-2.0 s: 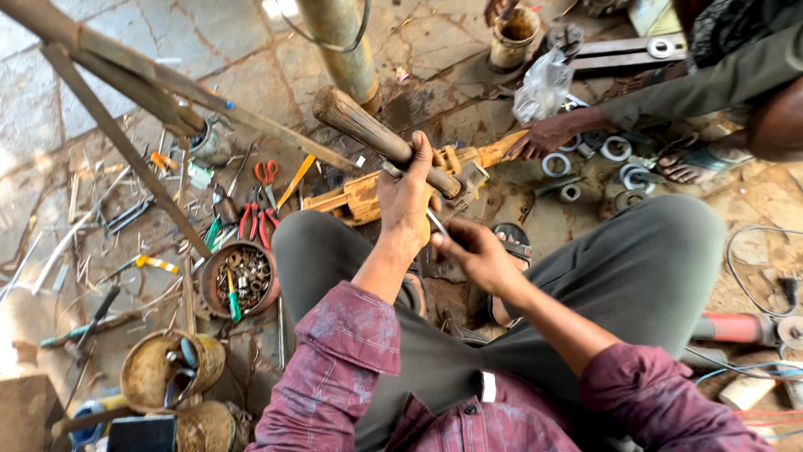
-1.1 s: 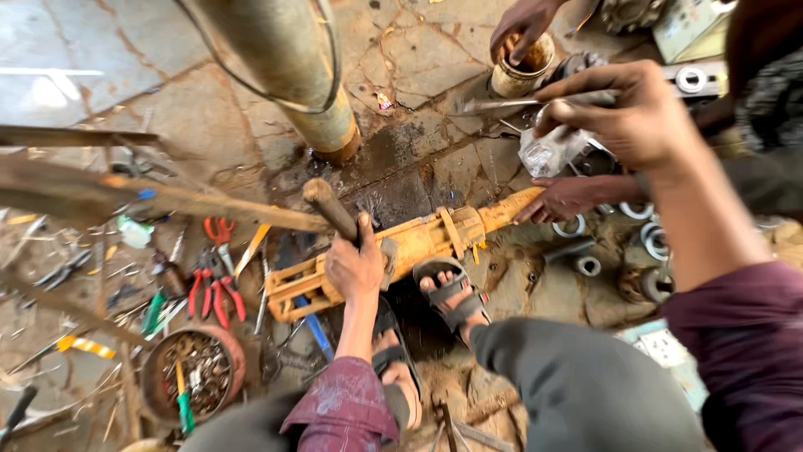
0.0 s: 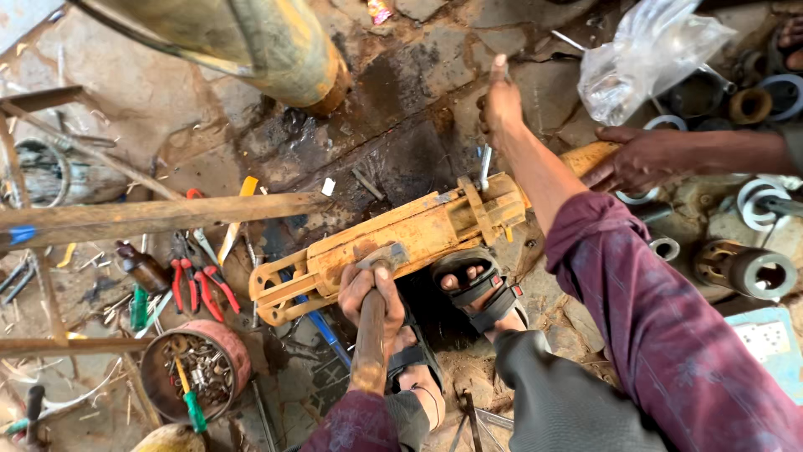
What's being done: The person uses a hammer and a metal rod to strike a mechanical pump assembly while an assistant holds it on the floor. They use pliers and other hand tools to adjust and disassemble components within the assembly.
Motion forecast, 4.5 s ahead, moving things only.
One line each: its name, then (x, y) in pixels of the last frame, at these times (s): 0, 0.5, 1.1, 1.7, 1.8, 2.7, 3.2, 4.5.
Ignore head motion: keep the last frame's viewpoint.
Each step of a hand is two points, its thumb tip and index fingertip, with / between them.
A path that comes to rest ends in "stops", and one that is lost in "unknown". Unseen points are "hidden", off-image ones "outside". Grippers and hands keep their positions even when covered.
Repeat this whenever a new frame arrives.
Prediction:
wooden-handled hammer: (375, 305) (378, 322) (384, 335) (388, 343) (391, 330) (404, 243) (439, 249) (417, 239)
metal rod wrench: (487, 153) (480, 163) (491, 162) (495, 176) (499, 168) (507, 171) (507, 179) (530, 223)
left hand: (381, 267)/(380, 294) (383, 281)/(391, 302) (388, 296)/(391, 318) (415, 335)/(403, 305) (377, 346)/(381, 313) (443, 280)/(407, 243) (459, 287)/(433, 282) (451, 280)/(430, 280)
right hand: (501, 73)/(486, 86) (483, 76)/(473, 109) (484, 91)/(493, 117) (493, 111)/(504, 135) (493, 93)/(501, 123) (509, 97)/(509, 136) (516, 115)/(514, 151) (566, 224)/(551, 246)

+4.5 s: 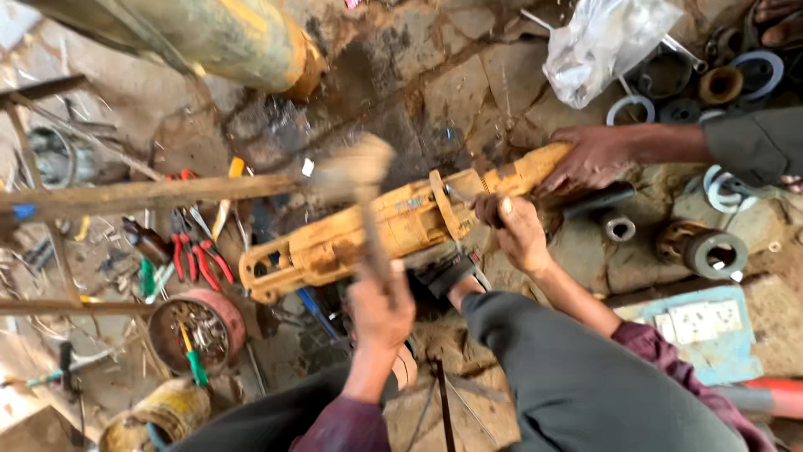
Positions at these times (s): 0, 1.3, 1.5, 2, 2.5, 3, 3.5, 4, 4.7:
wooden-handled hammer: (369, 220) (370, 247) (363, 259) (360, 258) (365, 255) (361, 256) (364, 255) (365, 266) (335, 233)
metal rod wrench: (479, 205) (479, 217) (476, 212) (468, 202) (462, 197) (461, 144) (450, 132) (457, 142) (465, 148)
left hand: (397, 259)/(384, 258) (386, 277)/(387, 290) (372, 280)/(384, 302) (367, 275)/(382, 297) (372, 278)/(385, 299) (367, 275)/(380, 297) (372, 274)/(385, 298) (375, 281)/(382, 307) (384, 276)/(382, 271)
right hand: (510, 206)/(501, 227) (503, 249)/(495, 256) (514, 231)/(495, 247) (523, 185)/(511, 224) (481, 180)/(489, 183) (467, 41)/(465, 78) (443, 32)/(441, 73) (453, 75)/(448, 82) (467, 56)/(462, 100)

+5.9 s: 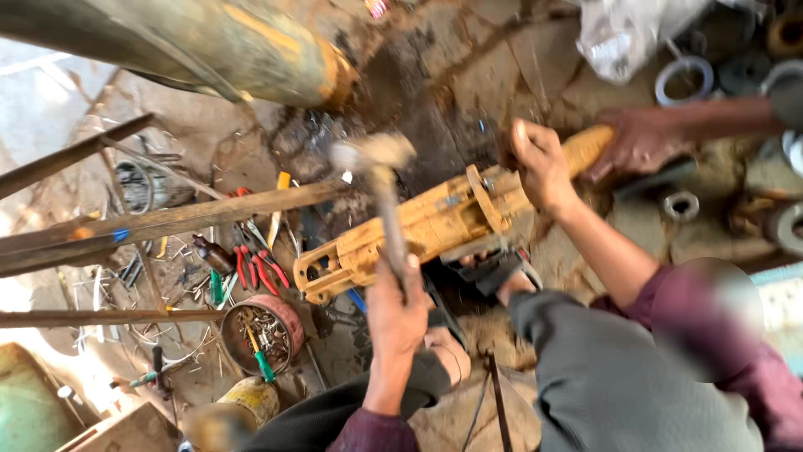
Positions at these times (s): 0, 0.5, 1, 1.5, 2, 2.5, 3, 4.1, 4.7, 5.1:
wooden-handled hammer: (388, 211) (384, 189) (349, 212) (352, 213) (371, 217) (354, 301) (331, 362) (358, 322) stops
metal rod wrench: (504, 169) (514, 179) (496, 195) (504, 211) (501, 223) (495, 234) (478, 238) (535, 215) (532, 207) (519, 217)
left hand: (413, 273)/(389, 264) (418, 265)/(407, 268) (392, 268)/(388, 268) (400, 272)/(388, 272) (411, 272)/(397, 274) (384, 308)/(393, 315) (329, 348)/(344, 350) (361, 216)/(357, 222) (360, 222)/(357, 223) (352, 218)/(350, 216)
right hand: (516, 138)/(521, 164) (534, 169)/(533, 193) (529, 206)/(537, 219) (533, 232)/(538, 243) (527, 254)/(531, 259) (519, 259)/(522, 264) (508, 249)/(500, 241) (539, 226)/(566, 246) (531, 216)/(557, 240) (530, 213)/(530, 208)

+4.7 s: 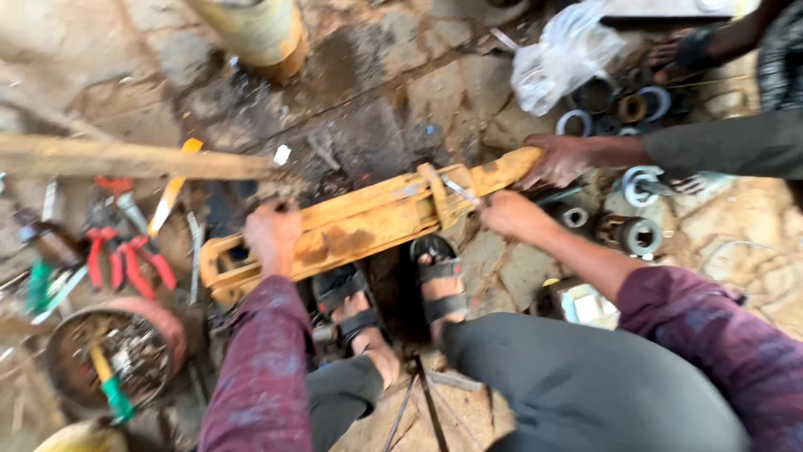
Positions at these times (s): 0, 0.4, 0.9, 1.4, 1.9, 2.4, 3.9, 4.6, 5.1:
wooden-handled hammer: (322, 302) (322, 302) (322, 302) (322, 302) (322, 302) (322, 302) (322, 302) (221, 405) outside
metal rod wrench: (472, 197) (474, 199) (474, 179) (477, 170) (477, 174) (480, 165) hidden hidden hidden
left hand: (289, 205)/(282, 208) (284, 198)/(279, 197) (280, 195)/(272, 193) (283, 188)/(273, 190) (290, 181)/(280, 184) (395, 186)/(381, 175) outside (271, 319)/(282, 340) (271, 388)/(273, 394)
right hand: (472, 204)/(489, 228) (488, 194)/(481, 193) (514, 190)/(508, 216) (512, 182)/(505, 199) (514, 169)/(519, 202) (517, 140)/(512, 175) (494, 214)/(486, 218) (594, 241)/(581, 251) (711, 269)/(686, 284)

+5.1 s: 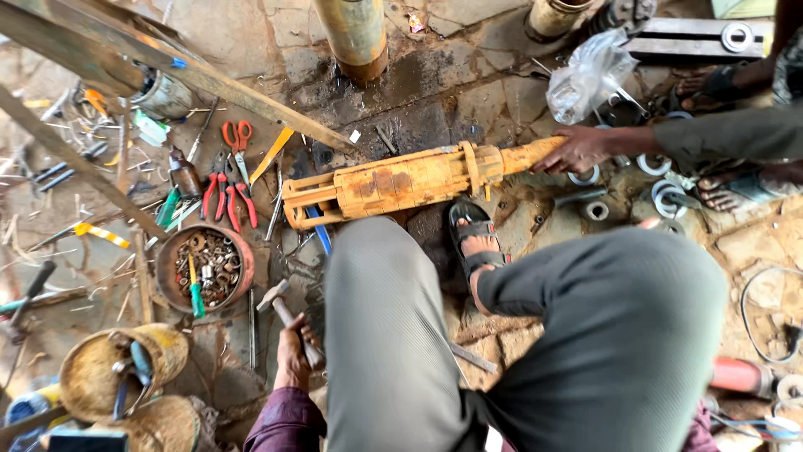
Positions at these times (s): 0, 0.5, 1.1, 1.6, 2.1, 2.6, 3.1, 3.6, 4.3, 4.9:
wooden-handled hammer: (289, 320) outside outside (417, 28) (406, 37) (402, 67) (424, 65) (457, 69) (427, 36) (444, 43)
metal rod wrench: hidden (776, 181) (507, 86) (480, 109) (466, 104) (471, 109) (475, 118) (478, 104) stops
left hand: (303, 310)/(304, 317) (323, 402)/(323, 417) (347, 240)/(333, 258) (369, 217)/(362, 232) (372, 218)/(365, 236) (384, 223)/(378, 240) (393, 210)/(383, 221) (428, 152)/(413, 146) (412, 117)/(399, 119) (420, 140)/(406, 141)
right hand: (702, 211)/(682, 228) outside (511, 19)/(517, 57) (495, 37)/(491, 67) (465, 44)/(470, 62) (473, 43)/(479, 64) (484, 46)/(481, 73) (485, 41)/(478, 68) (494, 44)/(491, 69) (498, 52)/(490, 76)

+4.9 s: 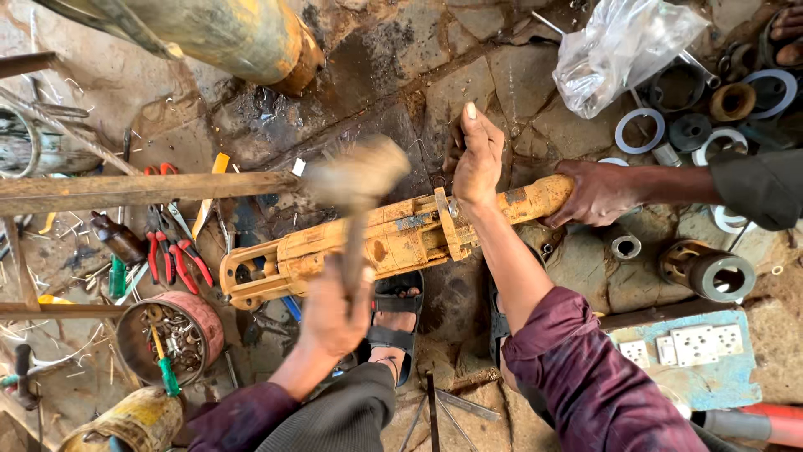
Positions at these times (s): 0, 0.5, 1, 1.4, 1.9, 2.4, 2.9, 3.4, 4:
wooden-handled hammer: (355, 226) (330, 247) (18, 424) (393, 280) (385, 267) (413, 258) (416, 248) (409, 251) (405, 220)
metal rod wrench: (454, 198) (458, 187) (471, 161) (464, 194) (469, 198) (470, 199) (472, 208) (475, 209) (479, 209)
left hand: (369, 275)/(355, 267) (341, 298)/(328, 301) outside (403, 336)/(386, 339) (414, 304)/(395, 299) (428, 293)/(402, 288) (426, 292)/(404, 290) (421, 292)/(398, 291) (418, 290)/(399, 298)
right hand: (476, 110)/(468, 143) (466, 101)/(464, 132) (460, 96)/(466, 98) (460, 95)/(464, 150) (469, 115)/(471, 162) (472, 136)/(476, 177) (477, 175)/(474, 204) (486, 187)/(486, 216) (483, 207)/(496, 232)

